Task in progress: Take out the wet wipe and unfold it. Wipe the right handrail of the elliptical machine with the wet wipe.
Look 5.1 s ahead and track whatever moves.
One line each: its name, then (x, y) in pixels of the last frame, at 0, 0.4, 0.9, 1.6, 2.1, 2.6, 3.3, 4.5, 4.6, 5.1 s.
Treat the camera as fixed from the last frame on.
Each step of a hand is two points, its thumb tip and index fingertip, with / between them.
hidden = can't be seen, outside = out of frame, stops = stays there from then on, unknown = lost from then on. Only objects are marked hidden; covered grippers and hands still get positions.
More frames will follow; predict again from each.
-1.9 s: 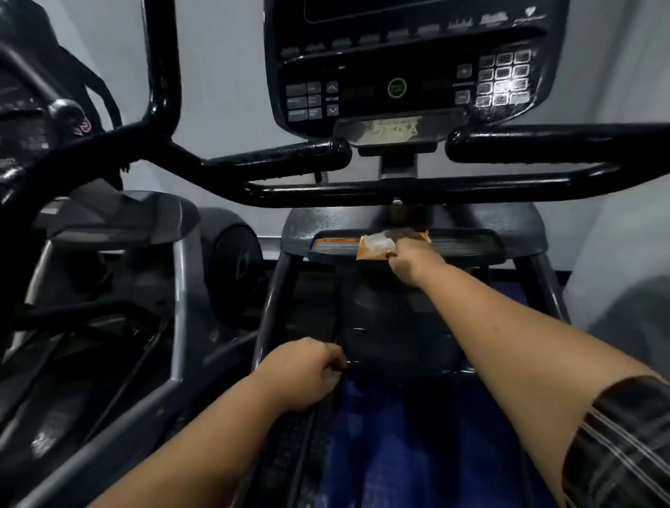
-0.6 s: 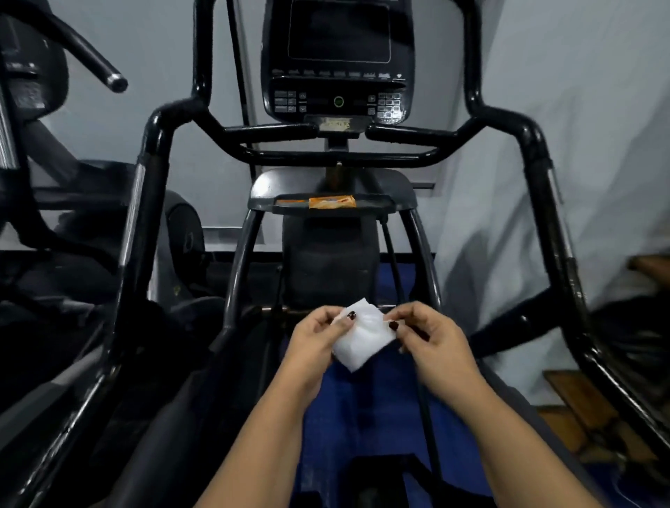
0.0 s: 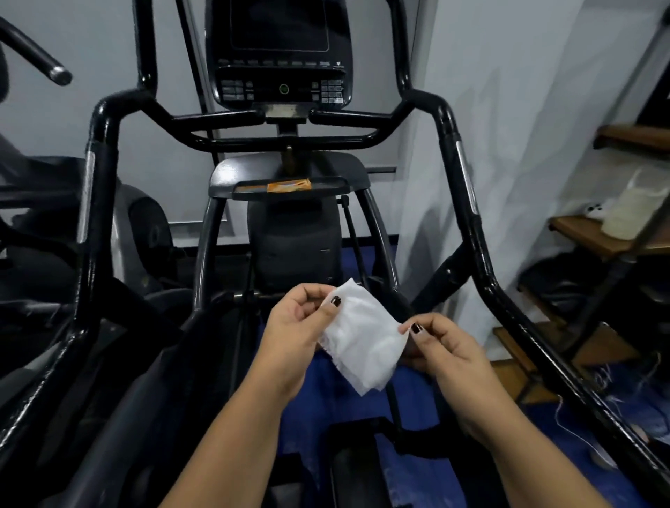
white wet wipe: (362, 336) (434, 366) (497, 377) (534, 388) (523, 362) (597, 412) (568, 467) outside outside (655, 470)
left hand: (337, 300)/(338, 294) (452, 346)/(430, 323) (476, 354)/(473, 327) (504, 381)/(497, 380) (524, 370)/(492, 377) (522, 400)/(503, 383) (518, 438)/(517, 415) (495, 443)/(503, 437) (493, 441)/(501, 435) (483, 440)/(491, 434)
right hand: (410, 329)/(397, 333) (445, 396)/(466, 361) (512, 375)/(503, 371) (571, 372)/(568, 350) (517, 405)/(531, 394) outside (572, 425)/(619, 430) outside outside outside/(669, 394)

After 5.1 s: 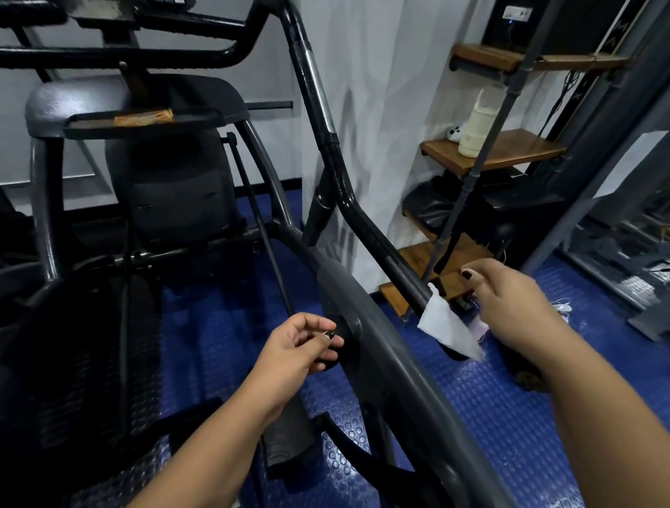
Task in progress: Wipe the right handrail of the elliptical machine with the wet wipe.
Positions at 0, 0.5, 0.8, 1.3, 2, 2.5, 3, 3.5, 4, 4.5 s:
white wet wipe: (446, 325) (421, 302) (429, 315) (434, 322) (441, 331) (413, 299) (389, 272) (424, 313) hidden hidden
left hand: (325, 335)/(332, 329) (335, 344)/(342, 338) (335, 345)/(341, 338) (332, 341)/(338, 333) (333, 346)/(340, 340) (335, 340)/(341, 334) (326, 354)/(332, 346) (323, 352)/(330, 346) (309, 335)/(315, 329) (285, 325)/(290, 321)
right hand: (462, 269)/(459, 267) (405, 299)/(430, 301) (421, 353)/(446, 314) (393, 277)/(401, 254) (416, 318)/(437, 333) (413, 291)/(416, 257) (373, 268)/(385, 266) (409, 318)/(423, 308) (431, 319)/(430, 295) (369, 227)/(372, 217)

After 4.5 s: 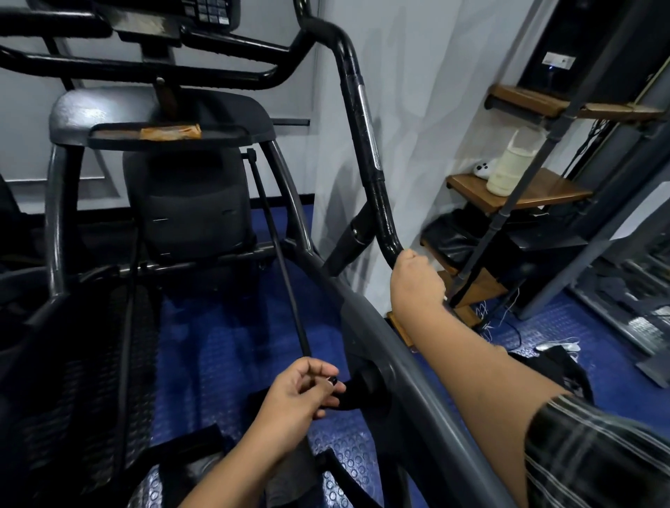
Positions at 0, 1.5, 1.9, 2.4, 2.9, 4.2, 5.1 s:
white wet wipe: hidden hidden hidden (397, 267) (444, 308) (395, 263) (452, 336)
left hand: (327, 383)/(333, 378) (301, 378)/(307, 375) (300, 355)/(306, 352) (321, 324)/(327, 324) (339, 327)/(347, 325) (312, 323)/(318, 319) (371, 345)/(378, 339)
right hand: (412, 271)/(415, 260) (422, 284)/(422, 277) (392, 259)/(400, 248) (375, 270)/(390, 276) (434, 302)/(448, 324) (383, 258)/(386, 266) (450, 354)/(462, 336)

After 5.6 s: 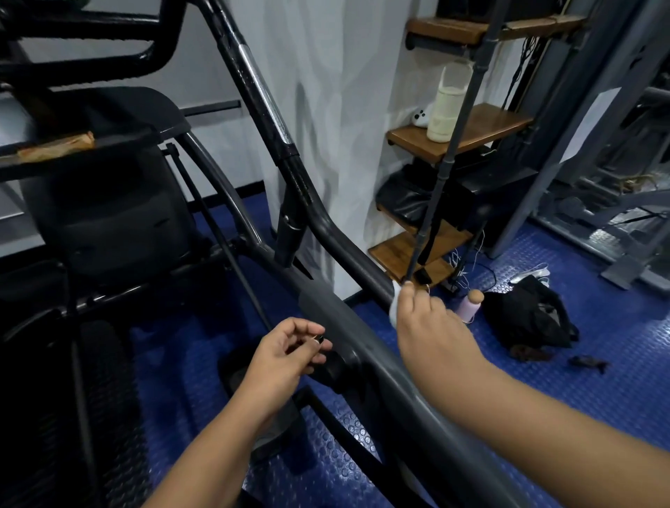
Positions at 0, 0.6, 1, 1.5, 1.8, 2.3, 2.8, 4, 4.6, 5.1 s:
white wet wipe: (395, 304) (396, 316) (440, 355) (414, 325) (402, 321) (467, 386) (446, 356) (315, 236) stops
left hand: (315, 340)/(322, 333) (295, 344)/(302, 339) (307, 334)/(314, 329) (317, 330)/(323, 325) (321, 333)/(328, 328) (331, 345)/(338, 340) (333, 346)/(341, 342) (130, 271)/(137, 266) (107, 242)/(114, 235) (114, 243)/(123, 237)
right hand: (426, 333)/(425, 302) (374, 298)/(388, 326) (419, 354)/(451, 356) (417, 342)/(425, 325) (377, 303)/(391, 335) (455, 332)/(467, 402) (466, 406)/(462, 354) (294, 219)/(326, 224) (300, 219)/(329, 225) (299, 230)/(308, 230)

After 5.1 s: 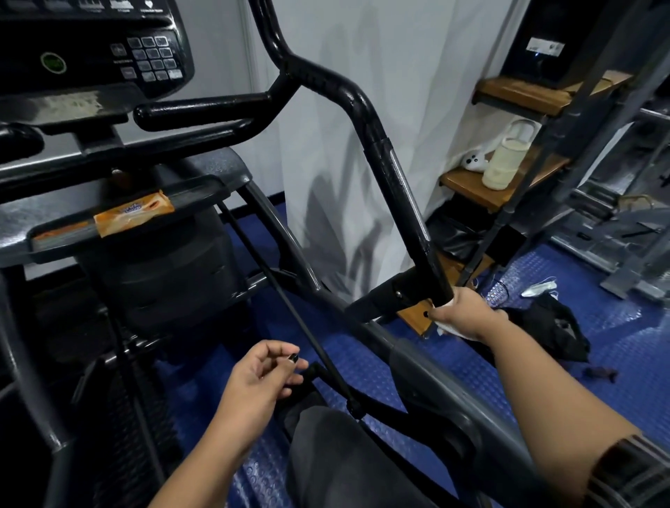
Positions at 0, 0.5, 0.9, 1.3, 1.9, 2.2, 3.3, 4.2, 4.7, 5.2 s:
white wet wipe: (447, 319) (446, 303) (428, 280) (422, 271) (428, 273) (426, 269) (428, 282) (413, 263) (413, 258) (416, 263)
left hand: (290, 359)/(298, 353) (288, 329)/(295, 325) (290, 297)/(298, 296) (298, 271)/(305, 270) (320, 250)/(325, 249) (316, 265)/(322, 263) (388, 339)/(393, 332) (399, 335)/(405, 328) (399, 345)/(406, 336) (391, 331)/(397, 324)
right hand: (431, 317)/(438, 316) (430, 303)/(454, 296) (411, 266)/(434, 267) (401, 259)/(420, 258) (420, 286)/(424, 248) (409, 270)/(416, 256) (416, 278)/(434, 284) (399, 255)/(418, 247) (405, 263)/(415, 256) (402, 264)/(417, 258)

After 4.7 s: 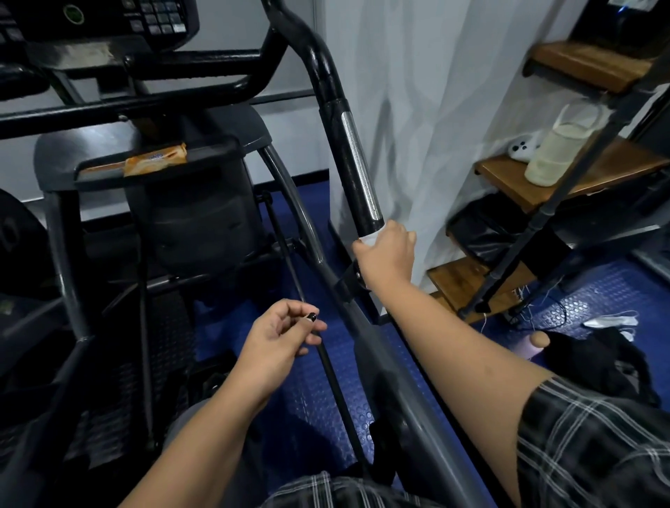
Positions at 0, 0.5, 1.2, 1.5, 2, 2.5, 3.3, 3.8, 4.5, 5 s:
white wet wipe: (371, 239) (372, 245) (371, 236) (362, 202) (334, 130) (356, 200) (348, 173) (337, 123) (363, 212) (361, 210)
left hand: (307, 318)/(316, 311) (304, 303)/(311, 297) (297, 258)/(305, 255) (288, 240)/(296, 236) (279, 234)/(286, 230) (277, 262)/(284, 257) (285, 273)/(292, 268) (285, 267)/(291, 263) (276, 244)/(284, 240) (273, 230)/(280, 227)
right hand: (359, 241)/(375, 237) (354, 241)/(377, 239) (350, 216)/(377, 223) (340, 182)/(366, 196) (310, 89)/(348, 103) (359, 161)/(354, 185) (340, 177)/(373, 120) (316, 130)/(337, 106) (350, 223)/(347, 216) (350, 213)/(369, 191)

